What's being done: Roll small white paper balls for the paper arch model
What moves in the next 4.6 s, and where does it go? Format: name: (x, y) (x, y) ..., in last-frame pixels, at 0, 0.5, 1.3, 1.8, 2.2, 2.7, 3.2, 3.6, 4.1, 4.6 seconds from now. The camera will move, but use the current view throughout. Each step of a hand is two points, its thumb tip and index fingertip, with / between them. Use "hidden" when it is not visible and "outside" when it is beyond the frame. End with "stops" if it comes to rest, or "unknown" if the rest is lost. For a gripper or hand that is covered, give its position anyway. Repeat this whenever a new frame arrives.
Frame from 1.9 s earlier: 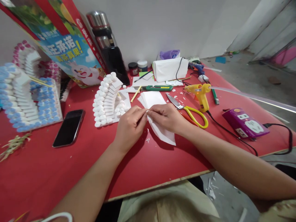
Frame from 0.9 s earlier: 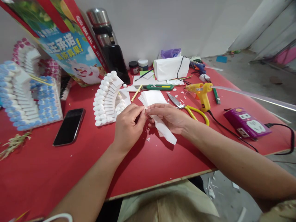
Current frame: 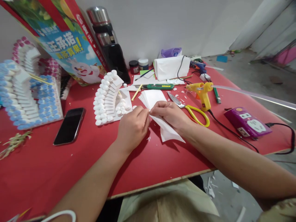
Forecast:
white tissue paper strip: (167, 131) (167, 131) (171, 133) (168, 125) (166, 129) (166, 128) (164, 128) (166, 127) (167, 115) (166, 126)
left hand: (148, 114)/(148, 118) (148, 115)/(152, 109) (150, 114)/(154, 114) (147, 110)/(150, 111) (149, 112)/(152, 113) (149, 115)/(151, 117) (149, 114)/(149, 116) (152, 113)/(154, 113) (152, 115)/(153, 115) (153, 116)/(156, 116)
right hand: (150, 113)/(156, 114) (150, 111)/(154, 113) (154, 113)/(154, 115) (152, 101)/(152, 111) (150, 111)/(154, 114) (151, 113)/(155, 114) (149, 113)/(154, 115) (152, 113)/(155, 115) (157, 96)/(159, 111) (155, 115)/(153, 119)

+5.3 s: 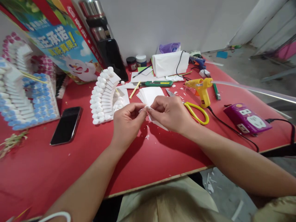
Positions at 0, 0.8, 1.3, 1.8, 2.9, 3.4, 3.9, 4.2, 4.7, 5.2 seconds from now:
white tissue paper strip: (157, 122) (156, 120) (153, 120) (152, 119) (157, 120) (150, 109) (148, 107) (158, 119) (160, 121) (153, 118)
left hand: (147, 109)/(148, 109) (148, 108)/(149, 107) (148, 110)/(152, 107) (145, 112)/(149, 108) (147, 110)/(150, 110) (141, 105)/(144, 105) (139, 104)/(142, 103) (144, 106)/(147, 103) (147, 109)/(152, 107) (146, 108)/(150, 109)
right hand: (148, 112)/(155, 115) (149, 108)/(152, 114) (149, 109)/(150, 113) (149, 109)/(152, 115) (143, 117)/(151, 115) (142, 116)/(153, 115) (145, 115)/(157, 115) (146, 103)/(149, 111) (146, 109)/(150, 111) (150, 111)/(153, 113)

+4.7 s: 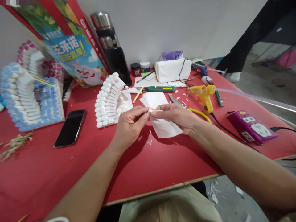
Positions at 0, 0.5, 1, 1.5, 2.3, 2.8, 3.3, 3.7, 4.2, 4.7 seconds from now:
white tissue paper strip: (164, 127) (157, 124) (157, 127) (162, 125) (160, 127) (155, 123) (159, 125) (156, 120) (156, 116) (157, 117)
left hand: (151, 114)/(156, 113) (150, 114)/(154, 115) (146, 112)/(151, 111) (148, 113)/(154, 111) (149, 114)/(153, 115) (150, 114)/(154, 115) (149, 116)/(155, 107) (150, 114)/(153, 111) (149, 111)/(152, 111) (151, 112)/(153, 114)
right hand: (151, 114)/(154, 117) (154, 116)/(157, 118) (153, 105)/(150, 112) (154, 109)/(147, 115) (151, 114)/(152, 116) (151, 115)/(155, 117) (149, 112)/(155, 114) (150, 112)/(153, 114) (148, 117)/(155, 113) (154, 117)/(159, 116)

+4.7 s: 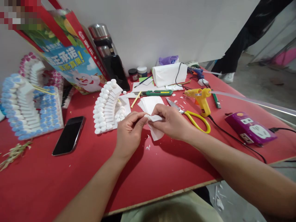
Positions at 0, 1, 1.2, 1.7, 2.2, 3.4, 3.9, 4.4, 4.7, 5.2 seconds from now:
white tissue paper strip: (154, 122) (157, 128) (152, 128) (158, 126) (152, 131) (160, 129) (164, 129) (154, 120) (150, 121) (155, 125)
left hand: (148, 118)/(150, 119) (148, 117)/(149, 116) (152, 118)/(151, 119) (147, 116)/(148, 115) (148, 117)/(148, 117) (146, 120)/(151, 111) (150, 121)/(152, 120) (151, 120)/(148, 120) (154, 121)/(150, 122) (147, 117)/(146, 117)
right hand: (151, 122)/(157, 121) (148, 120)/(153, 120) (151, 121)/(155, 122) (150, 109)/(152, 117) (145, 121)/(151, 120) (149, 117)/(152, 120) (151, 120)/(156, 122) (150, 121)/(153, 121) (153, 121)/(155, 122) (149, 116)/(152, 118)

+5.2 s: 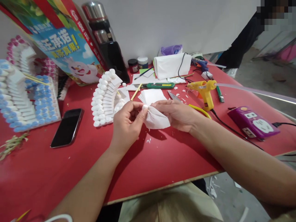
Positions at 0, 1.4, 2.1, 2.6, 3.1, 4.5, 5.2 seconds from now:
white tissue paper strip: (156, 118) (152, 112) (158, 120) (156, 118) (156, 114) (155, 113) (151, 119)
left hand: (148, 109)/(147, 110) (147, 108)/(144, 111) (150, 110)/(148, 111) (149, 109)/(147, 109) (149, 111)/(150, 107) (145, 108)/(147, 104) (148, 109)/(150, 108)
right hand: (150, 108)/(153, 110) (154, 110)/(155, 108) (151, 111)/(151, 113) (150, 111)/(155, 114) (151, 108)/(154, 113) (151, 102)/(155, 111) (146, 114)/(151, 114)

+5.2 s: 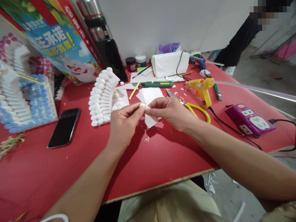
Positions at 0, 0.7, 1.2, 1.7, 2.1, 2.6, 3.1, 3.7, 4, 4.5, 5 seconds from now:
white tissue paper strip: (149, 118) (151, 111) (151, 111) (147, 110) (156, 113) (152, 115) (153, 115) (156, 116) (155, 116) (152, 115) (153, 111)
left hand: (146, 108)/(148, 106) (146, 107)/(144, 108) (147, 108)/(147, 111) (145, 108)/(143, 111) (148, 108)/(148, 109) (148, 108)/(149, 105) (149, 110)/(152, 104) (150, 113)/(150, 109) (150, 112)/(152, 109) (150, 110)/(151, 110) (146, 107)/(147, 108)
right hand: (144, 112)/(149, 113) (150, 109)/(151, 109) (152, 109)/(153, 110) (151, 109)/(151, 108) (150, 97)/(151, 105) (147, 108)/(154, 111) (150, 108)/(154, 113) (150, 110)/(153, 114) (150, 111)/(153, 114) (149, 112)/(153, 112) (152, 96)/(150, 105)

